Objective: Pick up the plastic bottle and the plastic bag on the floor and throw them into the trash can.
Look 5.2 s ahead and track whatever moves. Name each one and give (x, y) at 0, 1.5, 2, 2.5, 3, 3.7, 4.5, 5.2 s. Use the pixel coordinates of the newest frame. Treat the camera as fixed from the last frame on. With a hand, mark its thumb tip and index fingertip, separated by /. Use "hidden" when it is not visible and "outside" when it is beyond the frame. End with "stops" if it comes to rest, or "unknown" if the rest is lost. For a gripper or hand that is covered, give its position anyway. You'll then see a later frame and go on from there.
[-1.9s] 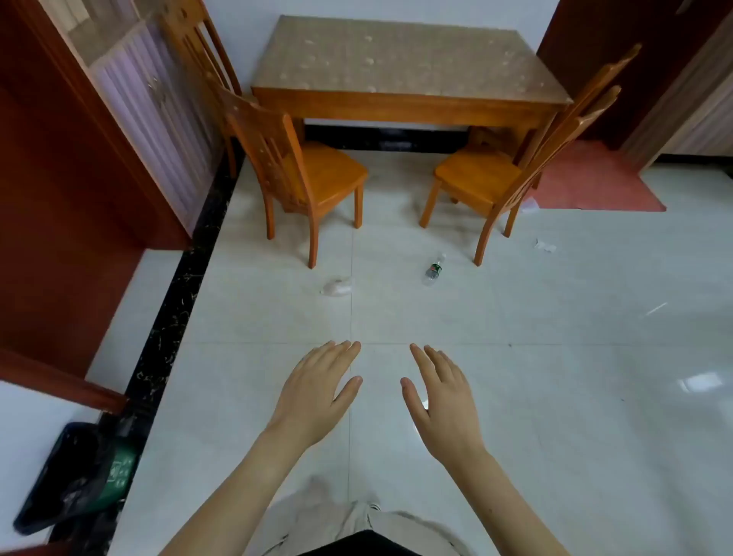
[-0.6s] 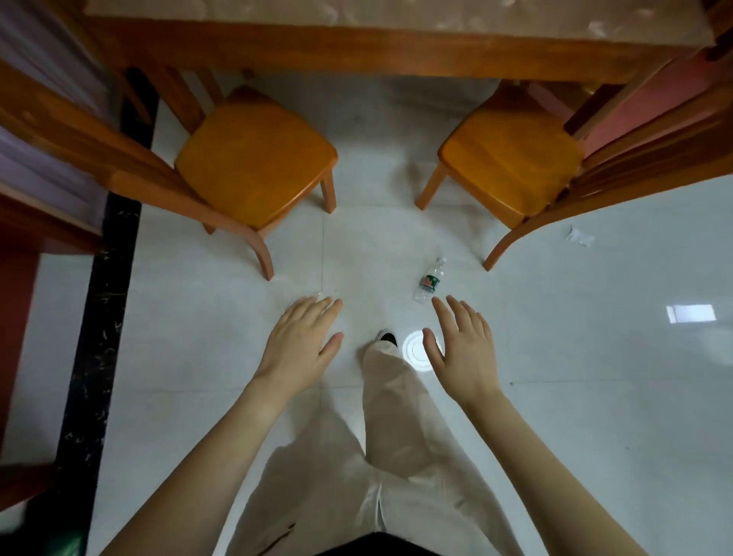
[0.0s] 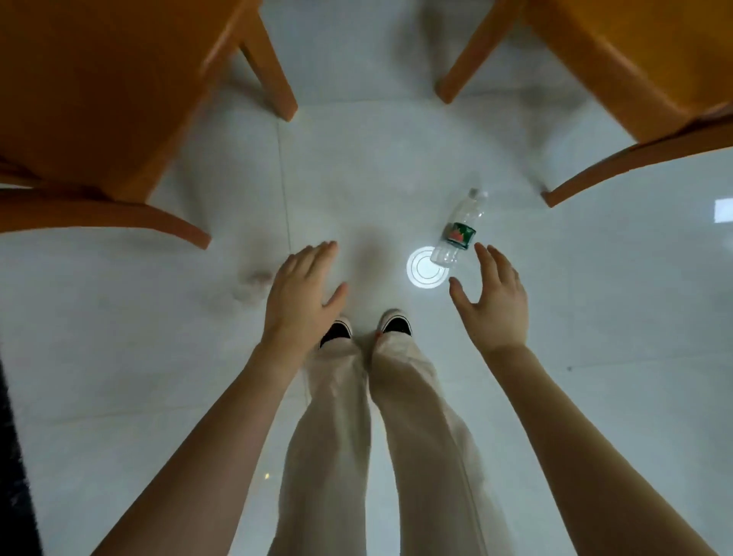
clear plastic bottle with green label: (459, 230) (365, 228) (326, 250) (290, 250) hidden hidden outside outside
crumpled clear plastic bag: (255, 285) (255, 285) (270, 290) (216, 340) hidden hidden outside outside
left hand: (344, 283)/(330, 248) (304, 281)/(293, 264) (281, 305)/(274, 284) (198, 369)/(194, 335) unknown
right hand: (455, 280)/(480, 249) (358, 270)/(378, 247) (331, 288)/(342, 262) (306, 338)/(326, 272) unknown

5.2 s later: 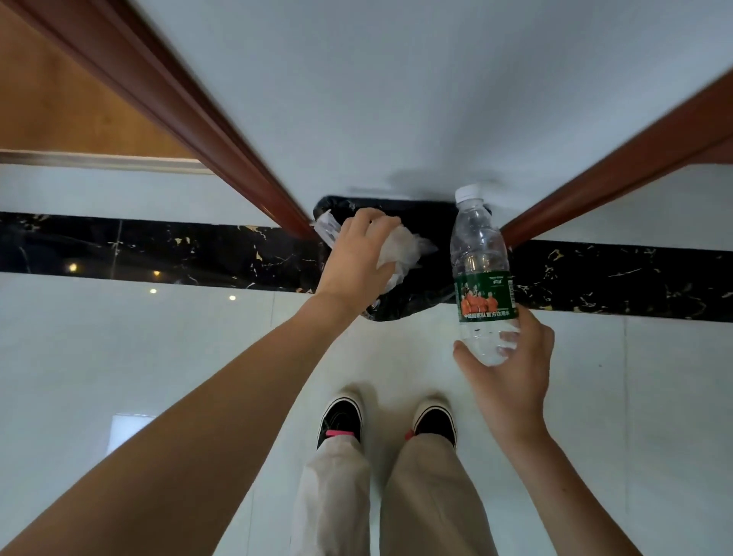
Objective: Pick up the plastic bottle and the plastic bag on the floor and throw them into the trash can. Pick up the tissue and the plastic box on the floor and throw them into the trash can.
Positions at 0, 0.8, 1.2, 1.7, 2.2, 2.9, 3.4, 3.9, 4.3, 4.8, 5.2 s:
clear plastic bottle with green label: (482, 279) (427, 261) (416, 254) (406, 248) (405, 247) (471, 269) (471, 269) hidden hidden hidden hidden
crumpled clear plastic bag: (396, 249) (373, 252) (373, 252) hidden hidden hidden hidden hidden hidden hidden hidden
left hand: (385, 266)/(392, 224) (344, 282)/(335, 246) (342, 279)/(332, 246) (354, 274)/(342, 238) (351, 270)/(345, 235) unknown
right hand: (459, 348)/(504, 305) (439, 319)/(454, 270) (443, 308)/(444, 259) (440, 294)/(436, 246) (422, 267)/(438, 226) unknown

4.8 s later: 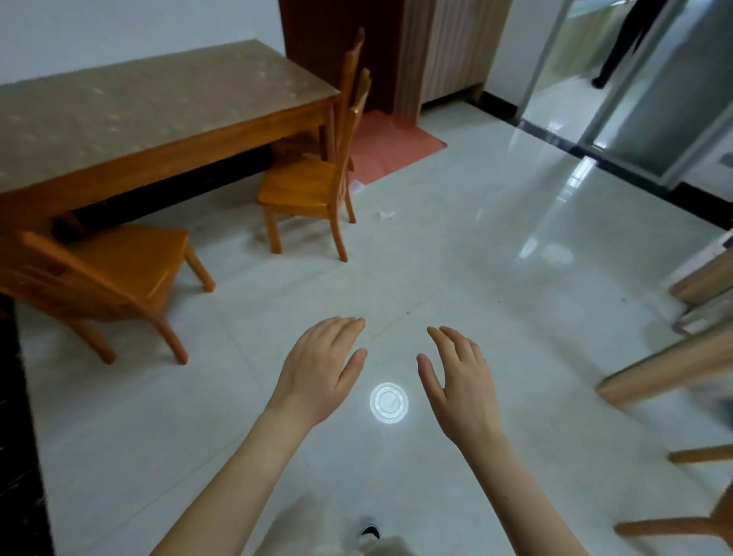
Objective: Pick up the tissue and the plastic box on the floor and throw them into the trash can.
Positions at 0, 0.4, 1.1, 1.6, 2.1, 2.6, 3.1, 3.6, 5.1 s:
crumpled white tissue: (386, 216) (386, 216) (386, 216) (386, 216) (386, 216) (386, 216) (386, 216) (386, 216) (364, 195)
left hand: (360, 347)/(358, 326) (399, 227)/(398, 220) (449, 115)/(445, 115) (436, 73)/(431, 77) (405, 32)/(398, 34) (401, 33)/(392, 38) (412, 60)/(404, 67) (390, 163)/(384, 168) (365, 194)/(362, 194)
right hand: (425, 355)/(430, 333) (441, 231)/(447, 226) (481, 115)/(482, 117) (464, 68)/(462, 70) (424, 29)/(421, 30) (406, 27)/(398, 30) (400, 43)/(391, 48) (379, 144)/(372, 145) (358, 186)/(350, 183)

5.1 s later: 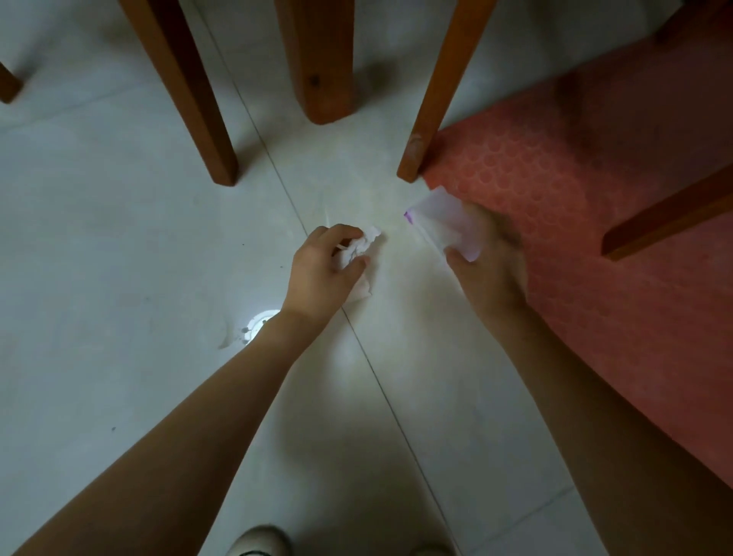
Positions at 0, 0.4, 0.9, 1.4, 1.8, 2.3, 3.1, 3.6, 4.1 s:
crumpled white tissue: (359, 252) (140, 337) hidden hidden hidden hidden hidden hidden hidden
translucent plastic box: (447, 225) (498, 300) hidden hidden hidden hidden hidden hidden hidden
left hand: (361, 258)/(361, 239) (163, 343)/(173, 296) unknown
right hand: (449, 249)/(468, 203) (507, 391)/(581, 228) unknown

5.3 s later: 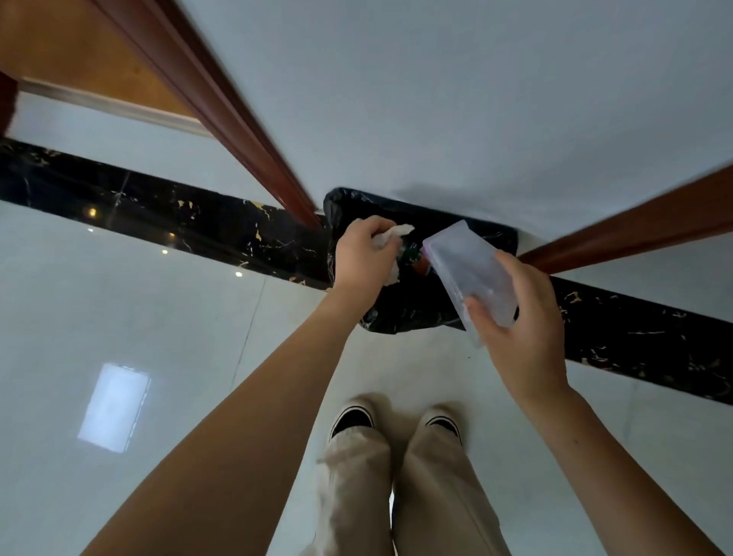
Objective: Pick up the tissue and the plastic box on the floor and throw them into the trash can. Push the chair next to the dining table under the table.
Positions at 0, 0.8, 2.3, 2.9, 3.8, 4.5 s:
crumpled white tissue: (391, 243) (394, 281) hidden hidden hidden hidden
translucent plastic box: (471, 275) (399, 252) hidden hidden hidden hidden
left hand: (397, 235)/(396, 230) (357, 272)/(328, 234) unknown
right hand: (471, 297)/(498, 255) (411, 274)/(408, 230) unknown

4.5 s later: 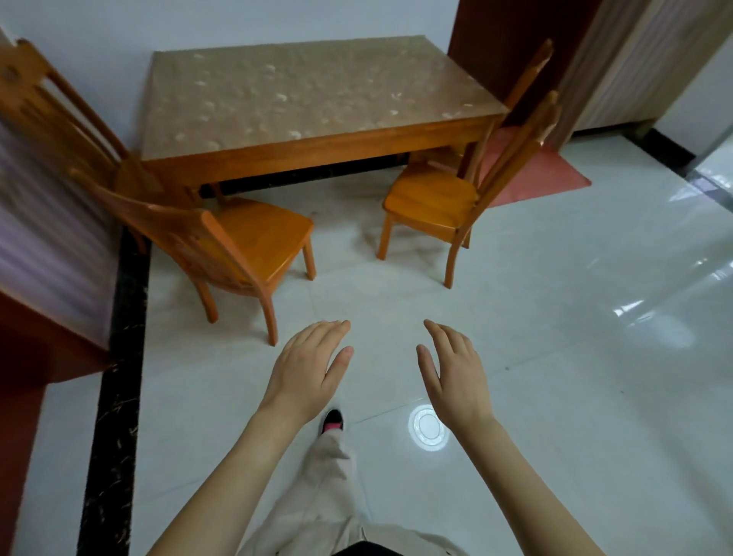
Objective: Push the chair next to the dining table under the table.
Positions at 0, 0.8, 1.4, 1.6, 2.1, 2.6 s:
left hand: (347, 346)/(347, 329) (514, 189)/(514, 192) (627, 117)/(620, 122) (627, 103)/(621, 108) (636, 57)/(630, 62) (595, 26)/(582, 32)
right hand: (423, 346)/(427, 325) (558, 218)/(564, 223) (653, 129)/(651, 136) (650, 109)/(647, 116) (664, 59)/(658, 65) (608, 27)/(598, 29)

